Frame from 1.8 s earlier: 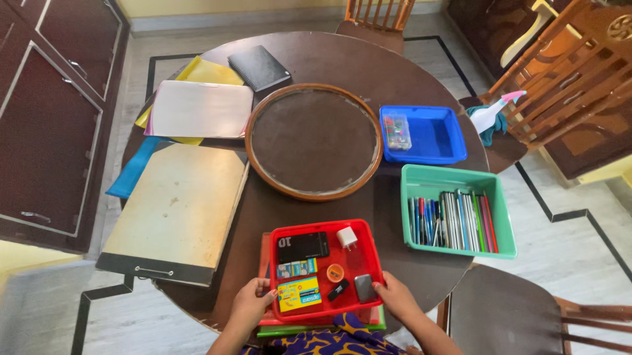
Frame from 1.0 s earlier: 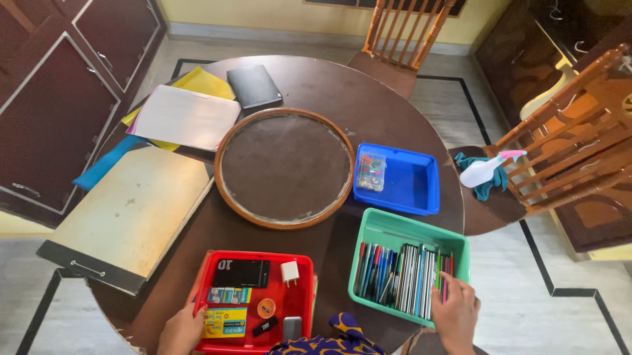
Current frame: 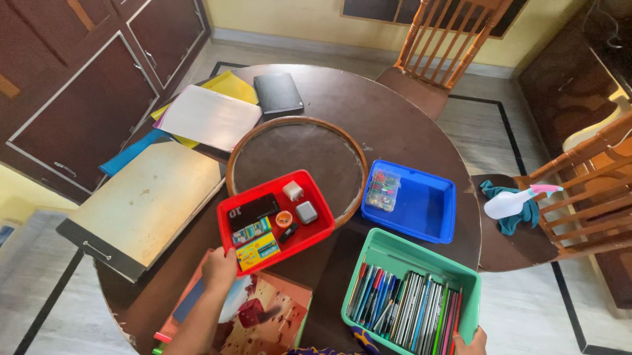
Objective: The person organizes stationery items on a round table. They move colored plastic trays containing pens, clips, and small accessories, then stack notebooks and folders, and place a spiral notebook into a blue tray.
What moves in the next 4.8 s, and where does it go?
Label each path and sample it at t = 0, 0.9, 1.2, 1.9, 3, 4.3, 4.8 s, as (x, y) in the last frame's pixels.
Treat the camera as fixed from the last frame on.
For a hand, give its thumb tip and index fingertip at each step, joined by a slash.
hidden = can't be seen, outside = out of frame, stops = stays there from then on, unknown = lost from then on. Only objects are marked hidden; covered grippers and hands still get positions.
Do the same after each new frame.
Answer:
red plastic tray: (275, 221) (260, 191) (257, 198) (252, 210) (251, 196) (248, 185) (246, 185)
green tray of pens: (412, 295) (403, 298) (403, 289) (332, 135) (296, 130) (288, 140) (288, 140)
blue plastic tray: (409, 201) (409, 201) (409, 201) (409, 201) (409, 201) (417, 216) (351, 223)
left hand: (233, 246)/(230, 250) (252, 225)/(256, 224) (245, 235)/(248, 235) (233, 244)/(238, 241) (228, 229)/(225, 226) (225, 242)/(223, 239) (235, 234)/(227, 222)
right hand: (448, 318)/(459, 305) (440, 334)/(439, 339) (453, 330)/(449, 332) (364, 169)/(360, 170) (341, 164)/(355, 153) (438, 248)/(437, 243) (395, 248)/(393, 248)

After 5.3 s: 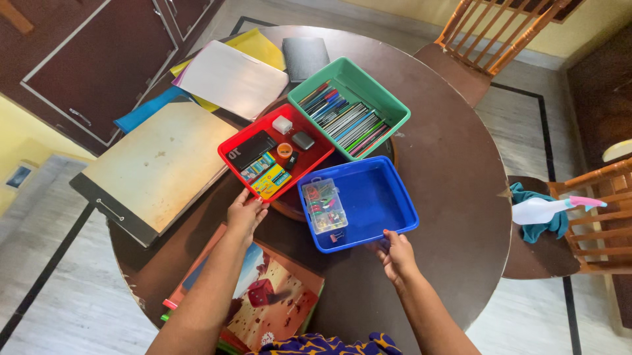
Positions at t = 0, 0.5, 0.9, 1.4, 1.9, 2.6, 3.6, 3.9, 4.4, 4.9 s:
blue plastic tray: (357, 204) (357, 202) (337, 211) stops
notebook with red dice cover: (256, 289) (256, 289) (256, 289) (256, 289) (256, 289) (256, 289) (244, 298) (242, 294) (220, 291) (220, 292)
orange folder: (190, 279) (190, 279) (190, 279) (190, 279) (190, 279) (190, 279) (196, 304) (192, 294) (192, 270) (197, 260)
green folder: (167, 318) (167, 318) (167, 318) (167, 318) (167, 318) (167, 318) (194, 354) (181, 336) (135, 304) (94, 302)
left hand: (260, 198)/(252, 185) (279, 219)/(269, 213) (291, 212)/(289, 209) (265, 205)/(263, 196) (254, 197)/(255, 197) (266, 211)/(268, 205) (192, 334)/(179, 334) (185, 303)/(180, 297) (189, 301)/(181, 282) (205, 308)/(211, 305)
right hand: (387, 230)/(385, 230) (395, 229)/(387, 228) (401, 244)/(395, 245) (428, 251)/(423, 254) (424, 257)/(420, 259) (401, 258)/(396, 259) (300, 301)/(300, 277) (288, 320)/(288, 282) (266, 338)/(273, 310) (263, 317)/(271, 314)

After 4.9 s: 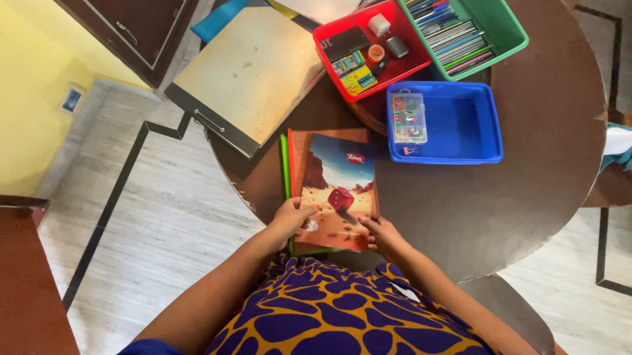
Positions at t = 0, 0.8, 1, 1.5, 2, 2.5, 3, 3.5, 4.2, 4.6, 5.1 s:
notebook with red dice cover: (337, 192) (402, 227) (455, 228) (460, 220) (464, 227) stops
orange folder: (301, 168) (330, 186) (336, 189) (337, 188) (349, 198) (380, 227) (358, 179) (351, 203) (345, 200) (340, 196) (354, 188)
green folder: (285, 177) (285, 177) (285, 177) (285, 177) (285, 177) (285, 177) (285, 177) (296, 184) (290, 191) (285, 184) (338, 153)
left hand: (315, 209)/(314, 208) (337, 244)/(335, 227) (315, 223)/(308, 200) (300, 202)/(293, 168) (326, 211)/(325, 206) (320, 207)/(327, 206) (322, 213)/(318, 207) (307, 189)/(273, 176) (296, 181)/(283, 167) (288, 181)/(299, 181) (318, 210)/(320, 194)
right hand: (361, 220)/(362, 221) (428, 248)/(439, 231) (477, 256)/(491, 241) (423, 235)/(434, 222) (370, 218)/(392, 199) (406, 197)/(414, 171) (378, 208)/(377, 206) (389, 231)/(387, 217) (377, 226)/(373, 223) (371, 228)/(369, 226) (366, 214)/(383, 184)

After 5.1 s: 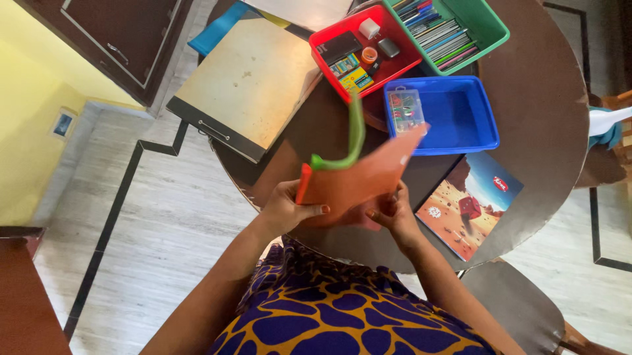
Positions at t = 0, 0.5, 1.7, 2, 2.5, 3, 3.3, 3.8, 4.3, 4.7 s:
orange folder: (357, 185) (301, 220) (395, 208) (401, 208) (419, 183) (445, 177) (433, 200) (407, 198) (398, 192) (390, 191)
green folder: (348, 148) (393, 208) (452, 175) (460, 177) (485, 165) (520, 174) (487, 192) (467, 169) (452, 153) (443, 153)
beige file board with black edge: (247, 87) (247, 87) (250, 80) (250, 84) (255, 167) (304, 208) (317, 199) (329, 186) stops
blue folder: (216, 29) (216, 29) (216, 29) (216, 29) (216, 29) (216, 29) (216, 29) (216, 29) (252, 139) (248, 134)
left hand: (325, 209)/(325, 193) (330, 207)/(322, 197) (257, 131)/(254, 135) (262, 142)/(258, 141) (238, 238)/(237, 224) (242, 268)/(250, 253) (249, 227)/(262, 211) (280, 170)/(287, 140) (256, 194)/(233, 184) (261, 181)/(257, 178)
right hand: (370, 210)/(383, 180) (404, 199)/(408, 191) (424, 240)/(418, 234) (430, 244)/(424, 237) (448, 222)/(447, 210) (481, 218)/(479, 210) (480, 231)/(479, 225) (447, 225)/(445, 218) (433, 220)/(431, 217) (426, 219)/(423, 219)

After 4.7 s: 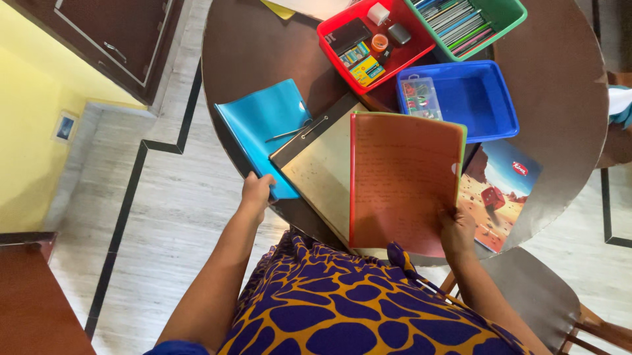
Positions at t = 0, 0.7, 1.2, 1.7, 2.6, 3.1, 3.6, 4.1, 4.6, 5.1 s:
orange folder: (405, 183) (412, 173) (492, 161) (525, 196) (518, 181) stops
green folder: (461, 143) (470, 133) (575, 155) (591, 209) (570, 199) stops
blue folder: (265, 136) (225, 121) (304, 124) (342, 131) (376, 169) (385, 157) (414, 186) (382, 173) (345, 176) (351, 182)
left hand: (272, 179)/(268, 176) (250, 194)/(254, 178) (324, 205)/(321, 173) (365, 217)/(362, 184) (358, 239)/(352, 217) (345, 212)/(343, 218) (353, 223)/(354, 223) (350, 218)/(348, 215) (351, 229)/(334, 220) (349, 239)/(316, 221)
right hand: (442, 209)/(438, 210) (448, 196)/(444, 195) (513, 198)/(516, 187) (537, 221)/(548, 216) (441, 202)/(443, 171) (396, 162)/(392, 152) (431, 178)/(417, 166) (413, 178)/(408, 170) (404, 192)/(404, 166) (413, 211)/(411, 180)

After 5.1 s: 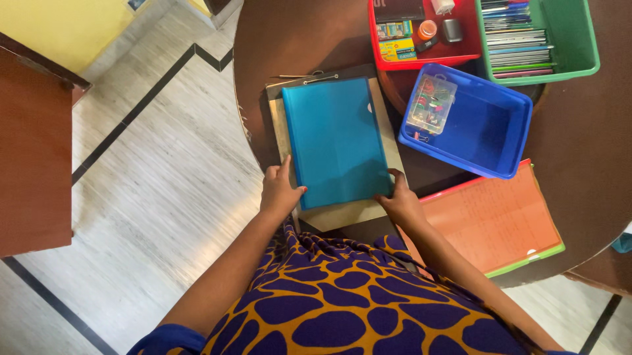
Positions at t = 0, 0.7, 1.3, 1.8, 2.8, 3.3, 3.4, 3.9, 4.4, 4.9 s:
orange folder: (486, 221) (486, 221) (486, 221) (486, 221) (492, 214) (501, 224) (502, 227) (482, 278) outside outside
green folder: (528, 259) (528, 259) (528, 259) (528, 259) (532, 250) (458, 192) (457, 194) (432, 257) (462, 314) (589, 352)
beige file board with black edge: (336, 151) (333, 132) (306, 102) (293, 90) (310, 110) (301, 67) (309, 54) (570, 88) outside outside
blue folder: (337, 143) (333, 144) (326, 137) (311, 128) (298, 132) (275, 81) (273, 63) (449, 74) outside (573, 194)
left hand: (305, 191)/(285, 159) (298, 186)/(280, 140) (283, 144)/(269, 135) (275, 116)/(271, 113) (266, 126)/(259, 127) (232, 119)/(232, 112) (225, 107)/(226, 98) (378, 105)/(378, 102) (600, 178)/(572, 182) (556, 185)/(539, 183)
right hand: (376, 197)/(393, 170) (373, 196)/(392, 174) (360, 177)/(393, 164) (318, 192)/(353, 187) (441, 243)/(482, 276) (466, 266)/(473, 270) (468, 270)/(470, 276) (458, 333)/(468, 329) outside outside

